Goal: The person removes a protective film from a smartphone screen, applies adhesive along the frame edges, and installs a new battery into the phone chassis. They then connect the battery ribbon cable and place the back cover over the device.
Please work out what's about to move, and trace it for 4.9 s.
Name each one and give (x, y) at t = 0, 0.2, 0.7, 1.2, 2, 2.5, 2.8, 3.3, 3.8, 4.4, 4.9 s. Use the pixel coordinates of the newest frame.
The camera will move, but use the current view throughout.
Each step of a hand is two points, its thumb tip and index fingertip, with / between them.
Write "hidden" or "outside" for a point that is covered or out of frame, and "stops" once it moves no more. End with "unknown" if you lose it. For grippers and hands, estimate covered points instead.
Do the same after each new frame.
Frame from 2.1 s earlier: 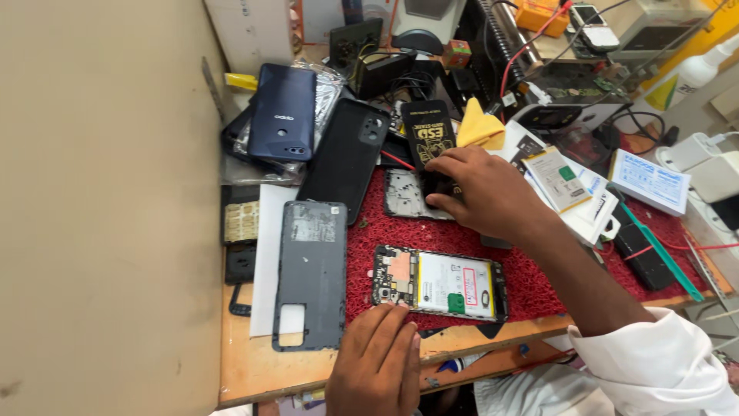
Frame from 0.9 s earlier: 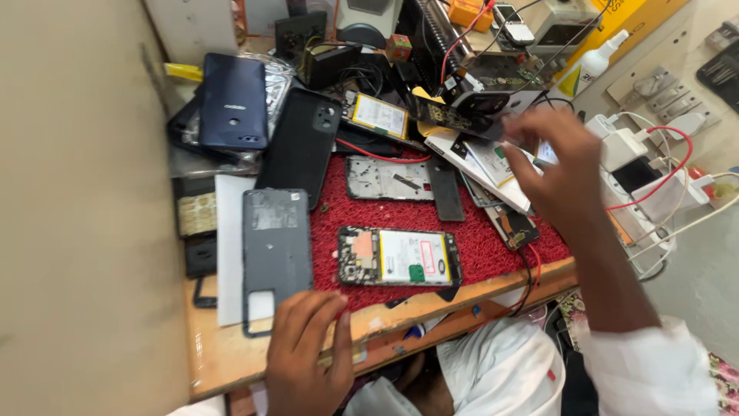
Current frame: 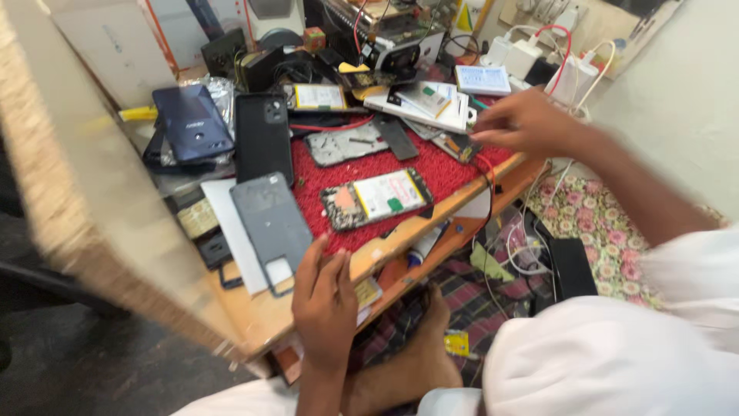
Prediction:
grey phone midframe with camera cover: hidden hidden (426, 89) (413, 103) (369, 192) (366, 188) (365, 191) (368, 193) (379, 200) (395, 146) (390, 167)
left hand: (345, 259)/(339, 254) (343, 263)/(335, 258) (345, 302)/(339, 298) (351, 276)/(345, 270) (355, 235)/(318, 155) (361, 235)/(322, 158) (365, 232)/(323, 161) (362, 233)/(328, 163) (356, 248)/(325, 166) (365, 243)/(332, 216) (365, 242)/(332, 217)
right hand: (467, 142)/(463, 129) (402, 145)/(412, 129) (464, 88)/(466, 83) (478, 100)/(473, 102) (409, 161)/(399, 149) (381, 218)/(371, 205) (380, 215)/(376, 206) (396, 223)/(378, 185) (409, 229)/(390, 186) (418, 170)/(412, 128) (418, 194)/(411, 151)

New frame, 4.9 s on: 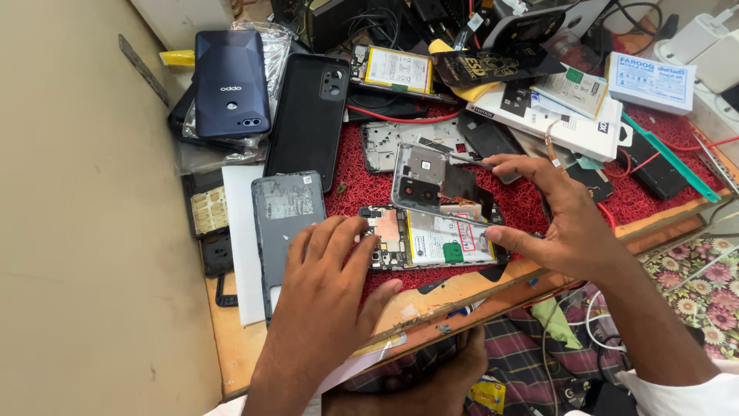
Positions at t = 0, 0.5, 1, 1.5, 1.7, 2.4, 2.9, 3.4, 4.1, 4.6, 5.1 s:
grey phone midframe with camera cover: (464, 188) (457, 209) (438, 234) (471, 194) (473, 193) (479, 186) (475, 193) (434, 232) (434, 236) (429, 232) (401, 229)
left hand: (399, 285)/(369, 239) (404, 288)/(375, 237) (384, 284)/(357, 231) (369, 246)/(367, 244) (358, 249)/(363, 244) (330, 211)/(324, 210) (292, 253)/(284, 257) (360, 271)/(346, 245) (377, 280)/(362, 239) (385, 285)/(377, 183) (389, 247)/(386, 192)
right hand: (489, 236)/(499, 176) (483, 254)/(491, 185) (469, 280)/(466, 206) (495, 239)/(509, 167) (493, 241)/(508, 169) (501, 235)/(517, 165) (496, 241)/(510, 171) (466, 276)/(465, 196) (461, 276)/(455, 198) (448, 283)/(440, 232) (415, 247)/(415, 230)

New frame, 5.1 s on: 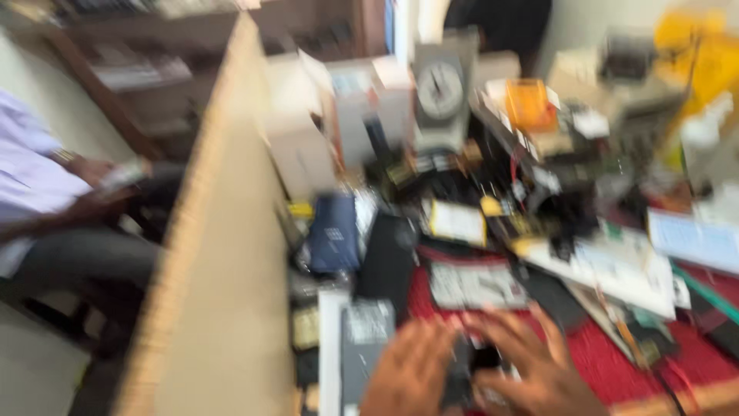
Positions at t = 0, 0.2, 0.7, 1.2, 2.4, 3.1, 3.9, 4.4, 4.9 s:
grey phone midframe with camera cover: (464, 367) (467, 364) (476, 354) (480, 374) stops
left hand: (452, 385)/(450, 329) (455, 310)/(459, 285) (463, 382)/(458, 308) outside/(448, 325) outside/(440, 326) outside/(442, 330) outside/(447, 331) outside/(447, 338) outside/(445, 343)
right hand: (479, 389)/(478, 370) (466, 343)/(465, 327) (485, 367)/(479, 345) (490, 411)/(486, 382) outside/(476, 405) outside/(469, 398) outside/(478, 397) (480, 414)/(476, 394) (480, 407)/(478, 388)

